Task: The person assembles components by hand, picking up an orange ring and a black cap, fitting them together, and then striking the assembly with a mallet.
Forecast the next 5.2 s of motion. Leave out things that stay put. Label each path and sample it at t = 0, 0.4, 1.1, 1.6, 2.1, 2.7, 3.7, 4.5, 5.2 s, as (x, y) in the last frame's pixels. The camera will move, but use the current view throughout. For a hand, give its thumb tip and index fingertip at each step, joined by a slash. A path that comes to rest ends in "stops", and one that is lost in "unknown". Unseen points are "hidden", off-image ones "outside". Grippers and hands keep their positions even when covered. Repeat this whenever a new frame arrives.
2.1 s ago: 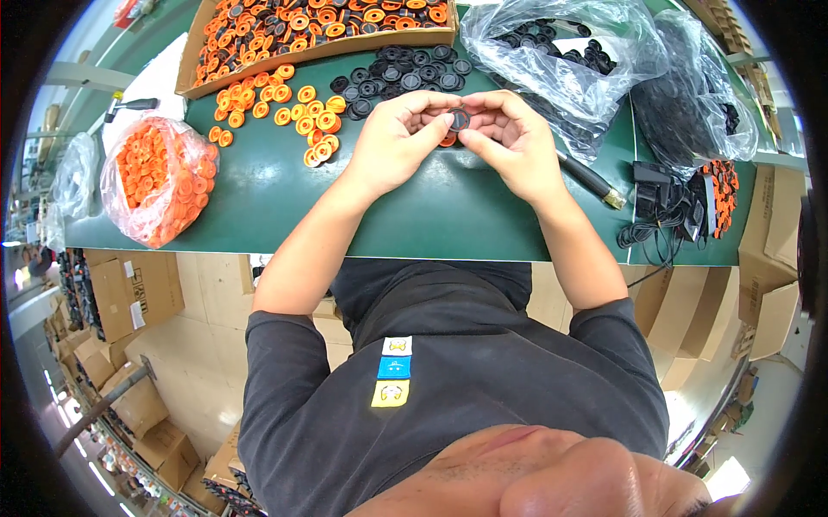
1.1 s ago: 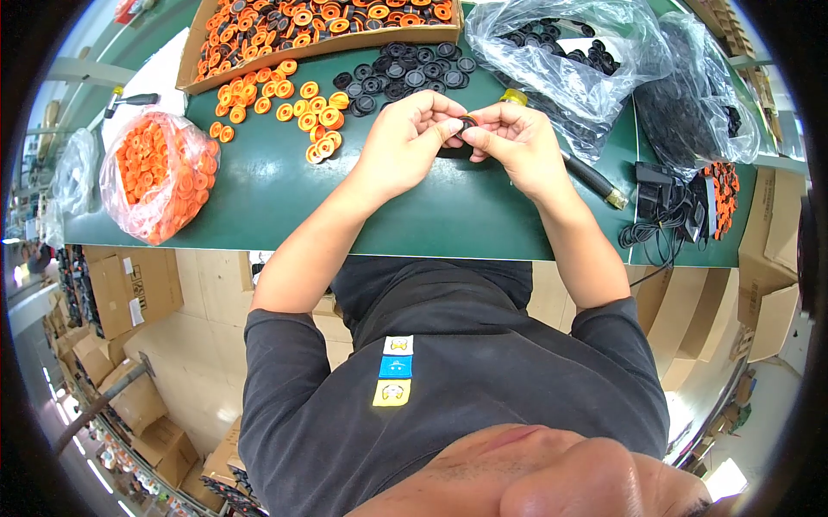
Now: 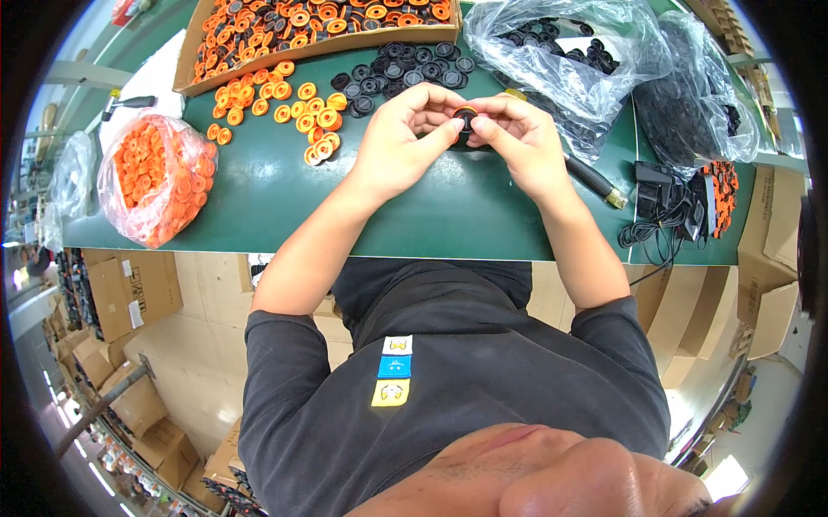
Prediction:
black and yellow mallet: (578, 169) (578, 169) (578, 169) (578, 169) (578, 169) (578, 169) (540, 151) (511, 179) (505, 176)
black cap and orange ring assembly: (464, 121) (470, 115) (463, 119) (468, 119) (470, 115) (472, 119) (472, 162) stops
left hand: (459, 122)/(462, 106) (456, 125)/(462, 108) (456, 112)/(457, 103) (457, 113)/(465, 104) (456, 118)/(466, 96) (463, 128)/(469, 103) (453, 147)/(463, 137) (450, 132)/(455, 124) (444, 126)/(454, 122)
right hand: (474, 121)/(464, 106) (473, 131)/(472, 112) (478, 119)/(461, 112) (482, 119)/(464, 105) (485, 115)/(466, 102) (473, 132)/(464, 107) (560, 171)/(559, 158) (532, 207)/(528, 178) (530, 203)/(522, 171)

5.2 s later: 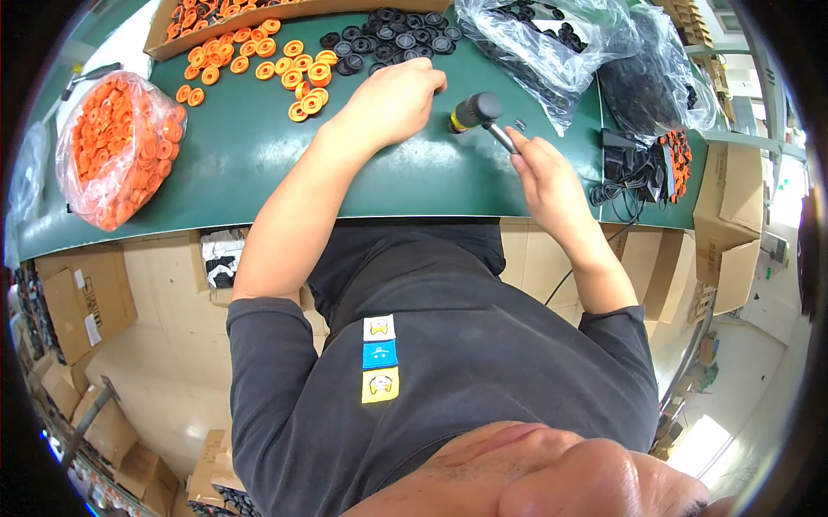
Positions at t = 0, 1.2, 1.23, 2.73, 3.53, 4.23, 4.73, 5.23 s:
black and yellow mallet: (497, 132) (523, 112) (525, 111) (566, 150) stops
black round cap: hidden hidden hidden hidden (429, 43) (445, 52) stops
left hand: (429, 90)/(436, 87) (452, 132)/(454, 109) (452, 132)/(454, 111) (394, 78)/(397, 56) (435, 56)/(431, 26) (440, 69)/(442, 38) (436, 71)/(432, 39) (434, 66)/(436, 39)
right hand: (514, 161)/(506, 132) (528, 132)/(525, 114) (528, 130)/(526, 113) (410, 91)/(413, 79) (446, 64)/(445, 41) (448, 63)/(441, 41) (442, 69)/(447, 42) (448, 65)/(450, 36)

